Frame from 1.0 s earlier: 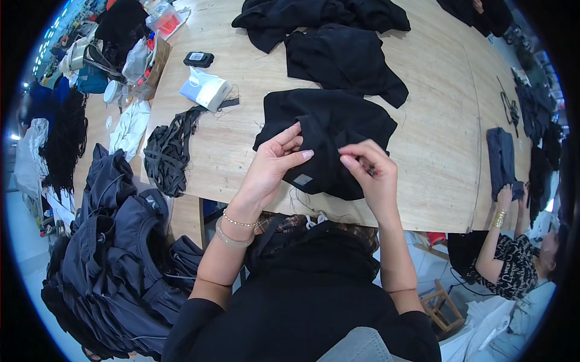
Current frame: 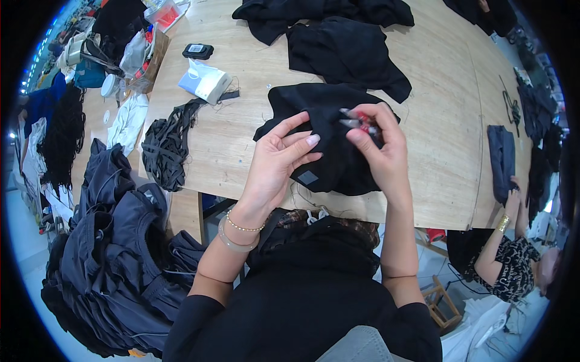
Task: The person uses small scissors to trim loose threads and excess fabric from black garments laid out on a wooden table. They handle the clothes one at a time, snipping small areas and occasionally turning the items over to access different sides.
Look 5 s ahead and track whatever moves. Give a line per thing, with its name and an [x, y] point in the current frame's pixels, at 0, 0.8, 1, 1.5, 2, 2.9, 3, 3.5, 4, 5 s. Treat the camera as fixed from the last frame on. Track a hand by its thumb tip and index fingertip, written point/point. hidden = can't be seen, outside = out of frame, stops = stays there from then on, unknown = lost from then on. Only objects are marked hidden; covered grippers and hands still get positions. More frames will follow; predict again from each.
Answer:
small red-handled thread snips: [361, 123] [352, 128] [352, 128] [351, 129] [353, 127] [354, 130] [354, 128] [344, 128] [347, 132] [334, 136]
right hand: [342, 130]/[353, 118] [340, 144]/[351, 120] [341, 144]/[352, 120] [339, 145]/[349, 121] [342, 142]/[352, 119] [337, 148]/[344, 125] [336, 146]/[343, 124] [331, 141]/[342, 122] [334, 144]/[347, 129] [322, 148]/[332, 133]

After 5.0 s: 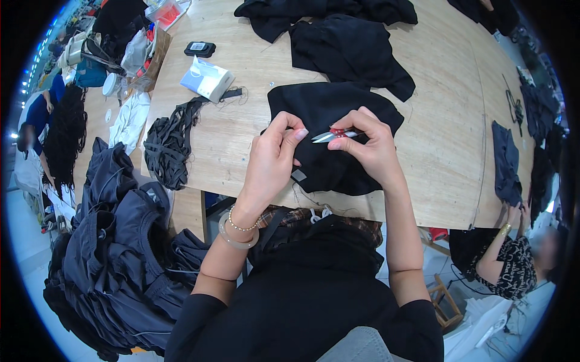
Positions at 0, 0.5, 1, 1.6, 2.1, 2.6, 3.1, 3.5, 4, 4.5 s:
small red-handled thread snips: [338, 135] [332, 133] [334, 135] [343, 128] [387, 104] [331, 144] [358, 110] [332, 125] [325, 126] [352, 129]
left hand: [301, 128]/[301, 132] [305, 129]/[304, 134] [307, 132]/[308, 137] [314, 143]/[309, 108] [309, 141]/[310, 110] [310, 133]/[310, 108] [305, 132]/[307, 125] [293, 124]/[296, 126] [291, 123]/[294, 127] [297, 124]/[300, 129]
right hand: [327, 147]/[336, 132] [323, 147]/[331, 132] [325, 151]/[333, 134] [328, 141]/[329, 121] [368, 101]/[362, 104] [325, 137]/[323, 125] [344, 112]/[351, 106] [322, 136]/[336, 123] [319, 134]/[329, 121] [334, 124]/[341, 120]

